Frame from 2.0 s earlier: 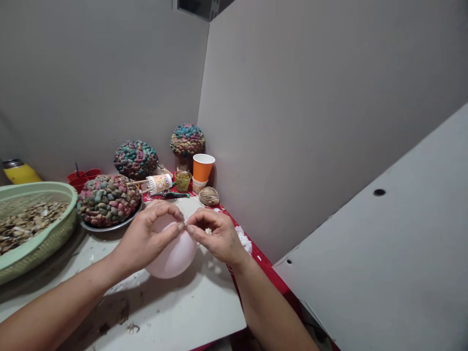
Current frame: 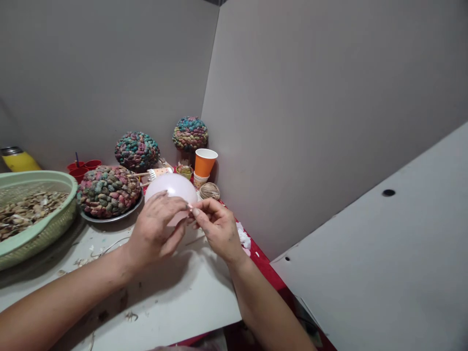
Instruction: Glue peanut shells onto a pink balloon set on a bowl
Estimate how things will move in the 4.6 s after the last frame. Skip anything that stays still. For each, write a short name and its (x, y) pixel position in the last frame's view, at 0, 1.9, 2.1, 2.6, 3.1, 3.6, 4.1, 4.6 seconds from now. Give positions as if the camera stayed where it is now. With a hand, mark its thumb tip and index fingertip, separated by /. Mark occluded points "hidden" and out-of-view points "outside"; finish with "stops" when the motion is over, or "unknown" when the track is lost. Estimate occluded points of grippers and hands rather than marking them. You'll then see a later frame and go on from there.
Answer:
pink balloon: (171, 198) (178, 190) (174, 182) (162, 180) (162, 182) (170, 184) (167, 205) (149, 271)
left hand: (180, 221)/(191, 214) (183, 231)/(185, 199) (182, 223)/(183, 204) (174, 217)/(178, 204) (172, 216)/(177, 203) (182, 224)/(184, 208) (163, 217)/(167, 207) (173, 208)/(170, 210)

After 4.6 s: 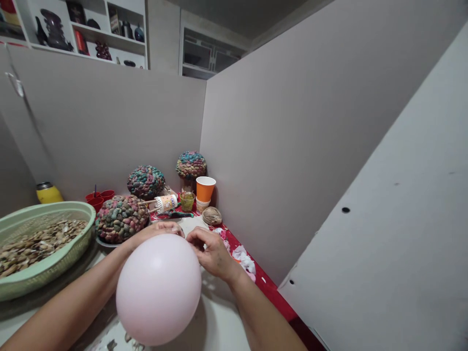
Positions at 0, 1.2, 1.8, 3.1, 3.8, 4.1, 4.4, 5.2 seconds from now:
pink balloon: (159, 289) (156, 301) (159, 297) (160, 301) (162, 296) stops
left hand: (179, 230)/(176, 233) (179, 248)/(180, 243) (181, 244)/(177, 238) (177, 249)/(180, 245) (179, 245)/(180, 240) (179, 247)/(178, 241) (179, 246)/(178, 242) (180, 242)/(177, 241)

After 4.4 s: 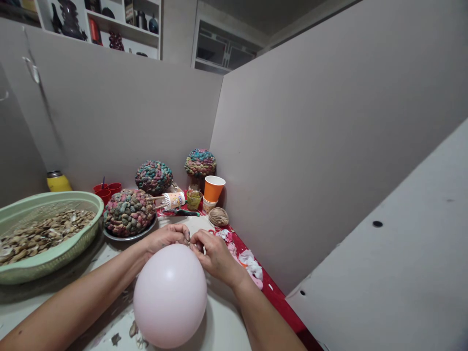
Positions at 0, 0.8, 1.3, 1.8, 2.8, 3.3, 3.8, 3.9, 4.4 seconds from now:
pink balloon: (170, 295) (168, 293) (171, 299) (171, 295) (172, 292) (168, 295) (164, 301) (163, 301) (167, 295)
left hand: (188, 245)/(186, 240) (189, 241)/(185, 240) (188, 245)/(186, 242) (186, 245)/(187, 240) (185, 248)/(191, 240) (187, 248)/(185, 237) (190, 255)/(189, 243) (191, 255)/(189, 243) (194, 241)/(187, 246)
right hand: (193, 245)/(193, 250) (192, 245)/(193, 249) (194, 245)/(195, 249) (192, 244)/(194, 249) (189, 246)/(181, 235) (189, 251)/(182, 246) (191, 258)/(191, 256) (190, 258)/(191, 257) (191, 251)/(188, 253)

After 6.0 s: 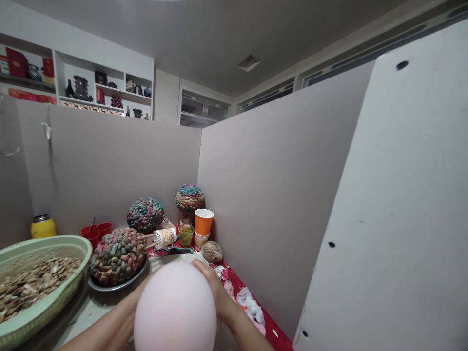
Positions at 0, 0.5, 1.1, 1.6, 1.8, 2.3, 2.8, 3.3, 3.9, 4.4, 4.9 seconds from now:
pink balloon: (177, 288) (182, 257) (172, 244) (167, 239) (171, 241) (172, 243) (170, 241) (166, 242) (167, 242) (172, 238) (169, 241)

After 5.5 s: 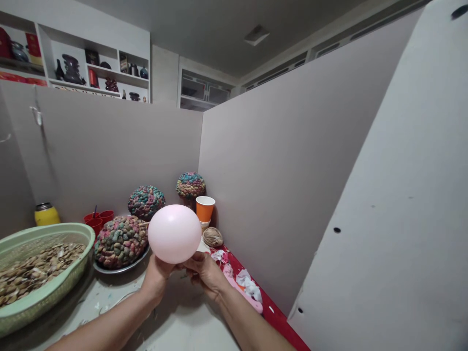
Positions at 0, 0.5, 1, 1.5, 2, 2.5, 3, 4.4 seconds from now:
pink balloon: (175, 234) (178, 235) (179, 236) (179, 236) (176, 232) (170, 226) (178, 228) (172, 228)
left hand: (185, 257)/(184, 251) (184, 255)/(182, 252) (187, 259)/(182, 253) (185, 259)/(178, 252) (184, 258)/(177, 249) (182, 254)/(176, 244) (189, 258)/(187, 250) (186, 255)/(182, 254)
right hand: (180, 259)/(181, 265) (180, 262)/(182, 266) (179, 264)/(183, 268) (180, 264)/(184, 270) (181, 265)/(182, 268) (183, 262)/(187, 273) (187, 260)/(186, 269) (184, 265)/(186, 276)

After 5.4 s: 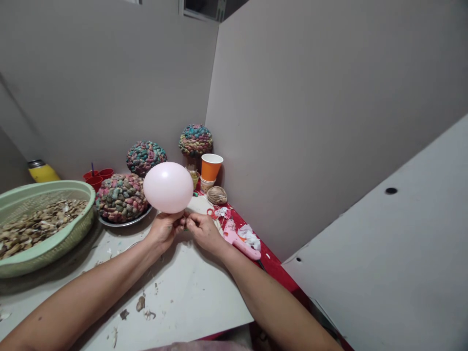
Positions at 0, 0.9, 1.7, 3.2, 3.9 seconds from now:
left hand: (188, 212)/(185, 213) (188, 210)/(183, 211) (187, 209)/(182, 215) (184, 210)/(174, 221) (184, 211)/(174, 222)
right hand: (188, 221)/(187, 231) (188, 220)/(189, 229) (185, 222)/(182, 229) (180, 227)/(174, 229) (180, 228)/(174, 230)

